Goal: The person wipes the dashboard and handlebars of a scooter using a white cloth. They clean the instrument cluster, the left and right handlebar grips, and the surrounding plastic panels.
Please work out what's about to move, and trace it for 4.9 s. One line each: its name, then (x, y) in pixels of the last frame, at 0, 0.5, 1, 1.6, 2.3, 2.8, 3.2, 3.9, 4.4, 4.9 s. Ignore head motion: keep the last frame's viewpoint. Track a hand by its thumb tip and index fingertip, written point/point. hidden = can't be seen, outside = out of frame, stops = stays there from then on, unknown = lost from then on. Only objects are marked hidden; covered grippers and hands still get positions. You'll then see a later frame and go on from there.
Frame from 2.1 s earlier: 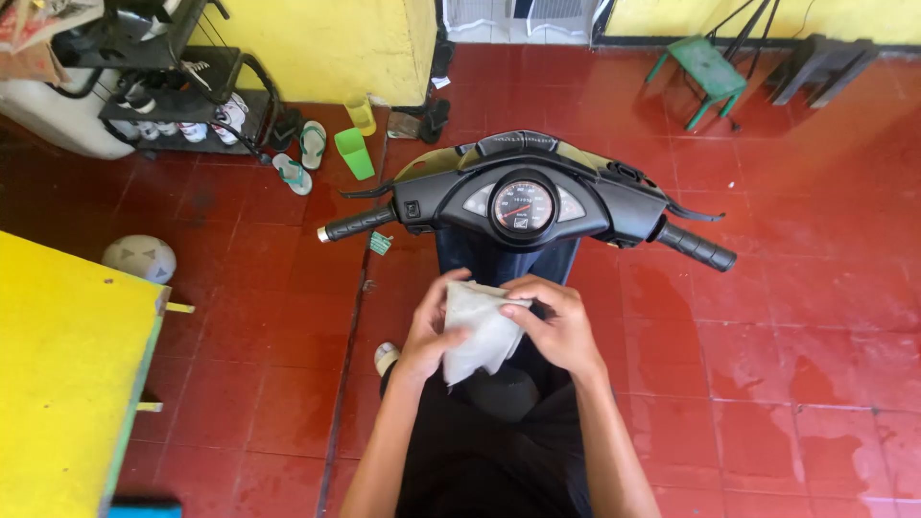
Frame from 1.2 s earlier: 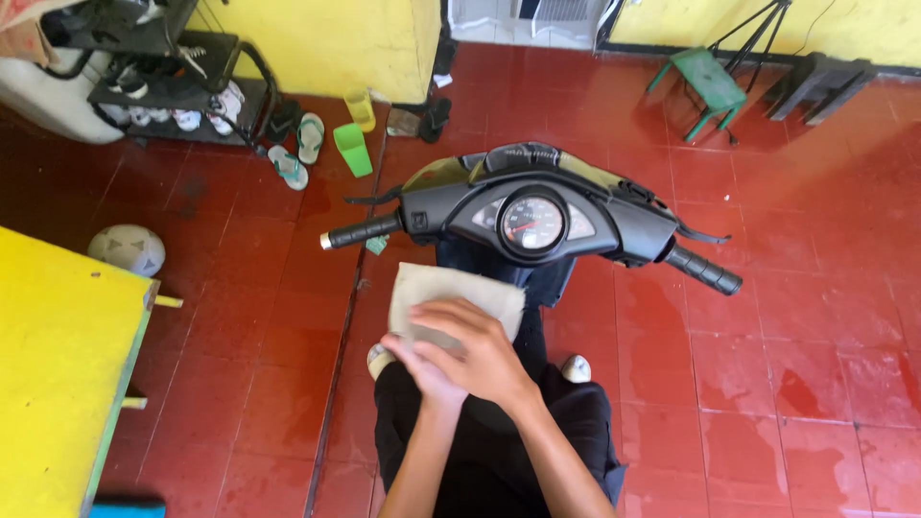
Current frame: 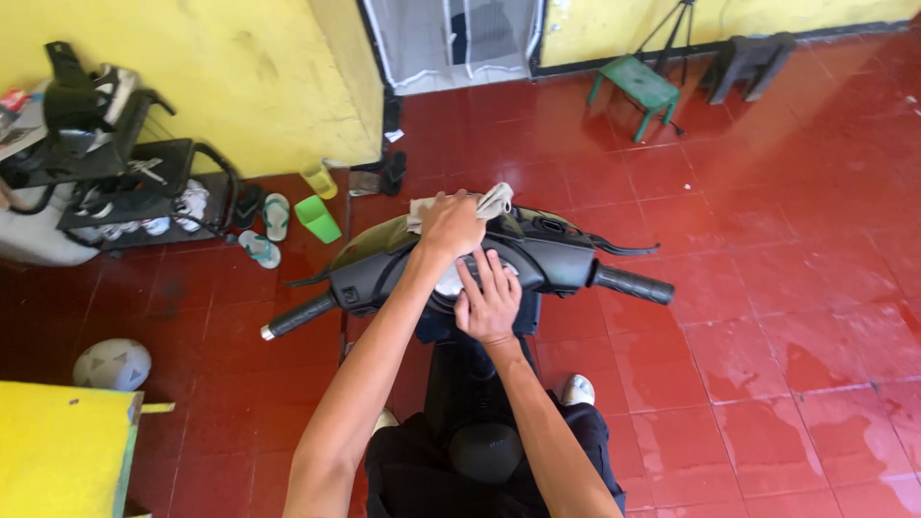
white cloth: (460, 210) (484, 236) (363, 274) (426, 275) (454, 270) (519, 318) (463, 372) (494, 404) (471, 464) (448, 419)
left hand: (478, 220)/(482, 205) (493, 261)/(494, 226) (377, 264)/(363, 260) (444, 291)/(440, 254) (470, 292)/(470, 245) (526, 336)/(540, 299) (459, 367)/(469, 359) (463, 413)/(456, 401) (458, 447)/(414, 398) (478, 431)/(465, 416)
right hand: (460, 288)/(455, 259) (454, 287)/(461, 266) (464, 290)/(458, 262) (460, 294)/(471, 272) (492, 327)/(515, 301) (531, 365)/(546, 341) (484, 397)/(497, 365) (496, 424)/(502, 408) (494, 442)/(497, 433) outside/(441, 420)

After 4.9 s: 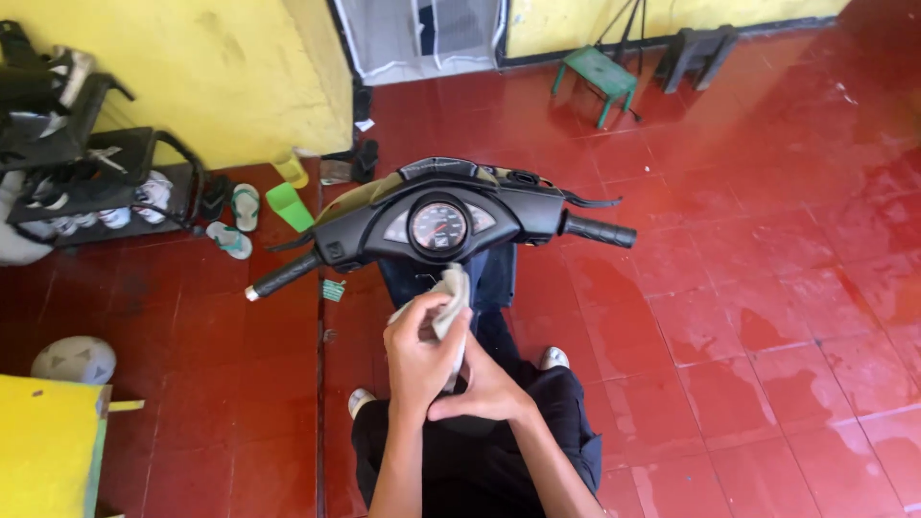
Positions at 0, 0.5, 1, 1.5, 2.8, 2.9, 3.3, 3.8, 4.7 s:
white cloth: (440, 309) (573, 256) (460, 235) (492, 311) (603, 197) (545, 191) (458, 221) (554, 266) (417, 205)
left hand: (469, 313)/(456, 299) (424, 283)/(422, 262) (394, 221)/(364, 189) (405, 227)/(364, 193) (418, 236)/(365, 197) (420, 238)/(366, 196) (417, 239)/(364, 197) (416, 236)/(361, 195) (416, 243)/(368, 200)
right hand: (423, 423)/(433, 319) (536, 264)/(563, 242) (462, 262)/(472, 217) (500, 301)/(498, 293) (565, 214)/(611, 192) (519, 218)/(547, 174) (421, 248)/(441, 207) (559, 261)/(573, 253) (407, 228)/(372, 200)

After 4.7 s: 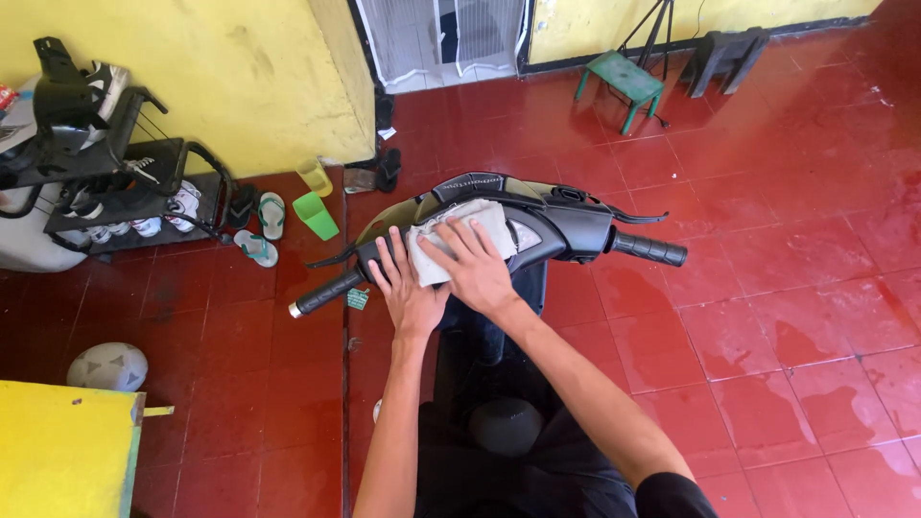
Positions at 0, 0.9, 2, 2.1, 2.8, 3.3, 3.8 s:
white cloth: (462, 242) (662, 250) (464, 250) (462, 262) (456, 391) (475, 393) (470, 397)
left hand: (457, 277)/(410, 235) (461, 268)/(409, 230) (440, 302)/(397, 236) (439, 306)/(348, 258) (450, 396)/(452, 371) (462, 406)/(465, 391) (452, 378)/(455, 366)
right hand: (452, 264)/(418, 237) (635, 259)/(635, 260) (448, 288)/(417, 250) (450, 301)/(415, 276) (454, 378)/(441, 356) (481, 369)/(487, 355) (487, 377)/(486, 363)

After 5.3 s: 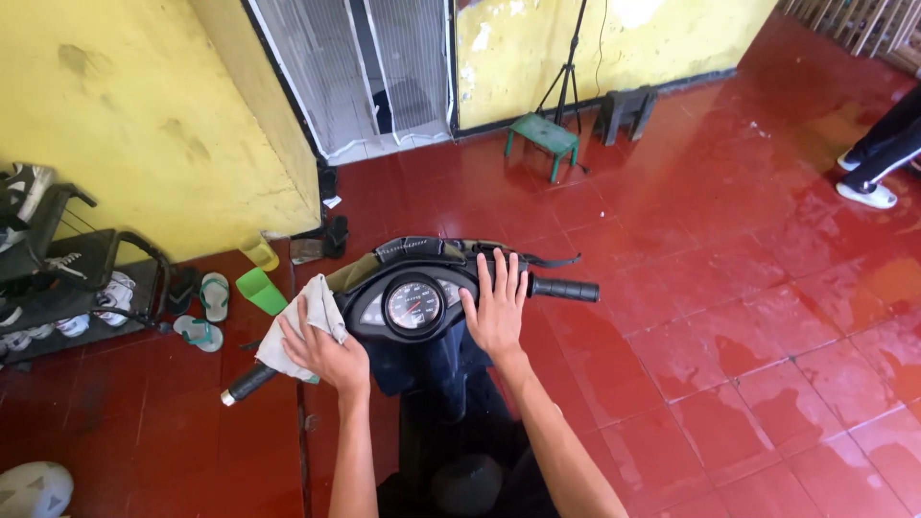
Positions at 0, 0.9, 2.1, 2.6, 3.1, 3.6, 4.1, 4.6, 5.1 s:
white cloth: (304, 329) (305, 345) (309, 322) (269, 329) (327, 320) (287, 340) (327, 318) (419, 348) (431, 381)
left hand: (333, 317)/(317, 299) (330, 348)/(323, 324) (330, 351)/(322, 303) (262, 325)/(254, 316) (364, 320)/(340, 286) (226, 340)/(250, 328) (361, 338)/(340, 290) (440, 356)/(440, 327) (417, 380)/(427, 373)
right hand: (460, 289)/(480, 254) (460, 289)/(481, 253) (459, 292)/(480, 258) (461, 292)/(481, 258) (457, 293)/(477, 259) (463, 291)/(481, 259) (462, 290)/(482, 258) (464, 289)/(483, 258) (486, 342)/(449, 330)

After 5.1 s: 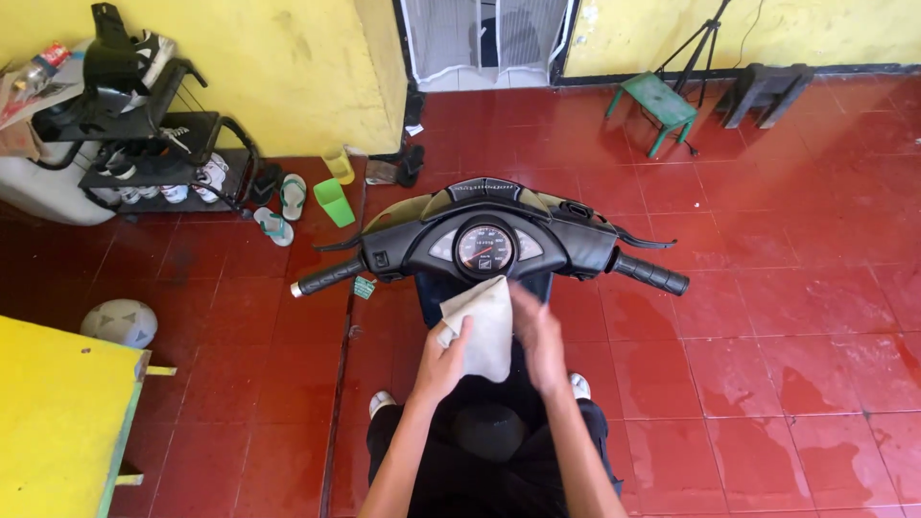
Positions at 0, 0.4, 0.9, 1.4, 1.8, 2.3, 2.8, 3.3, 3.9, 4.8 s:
white cloth: (481, 327) (488, 311) (488, 346) (467, 254) (464, 245) (451, 245) (380, 290) (468, 261) (426, 285) (548, 253)
left hand: (468, 322)/(478, 318) (489, 335)/(480, 297) (470, 363)/(468, 363) (445, 266)/(420, 236) (444, 256)/(419, 223) (353, 238)/(344, 222) (371, 241)/(368, 239) (360, 233)/(362, 240) (334, 236)/(367, 235) (450, 219)/(446, 199)
right hand: (546, 304)/(511, 283) (488, 358)/(488, 330) (506, 340)/(498, 329) (499, 255)/(506, 244) (485, 296)/(478, 264) (452, 259)/(436, 227) (395, 320)/(384, 270) (449, 278)/(466, 243) (435, 272)/(436, 260) (547, 281)/(537, 240)

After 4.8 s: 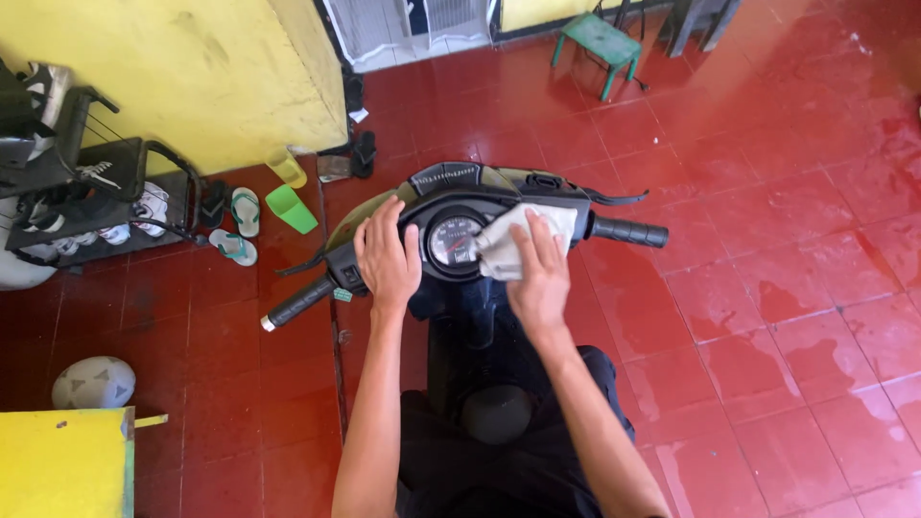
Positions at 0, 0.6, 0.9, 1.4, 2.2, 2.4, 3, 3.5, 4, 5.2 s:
white cloth: (524, 239) (499, 326) (533, 302) (520, 296) (530, 237) (491, 273) (545, 295) (468, 295) (486, 394) (376, 261)
left hand: (414, 224)/(404, 202) (412, 222)/(402, 198) (414, 225)/(400, 199) (416, 227)/(400, 201) (429, 236)/(393, 206) (417, 236)/(394, 212) (416, 234)/(396, 210) (412, 241)/(388, 206) (491, 391)/(484, 369) (403, 259)/(367, 239)
right hand: (528, 267)/(510, 227) (508, 347)/(516, 324) (548, 283)/(542, 288) (549, 285)/(540, 286) (493, 263)/(512, 239) (474, 301)/(477, 258) (516, 306)/(536, 291) (467, 329)/(451, 312) (510, 397)/(490, 344) (489, 238)/(516, 196)

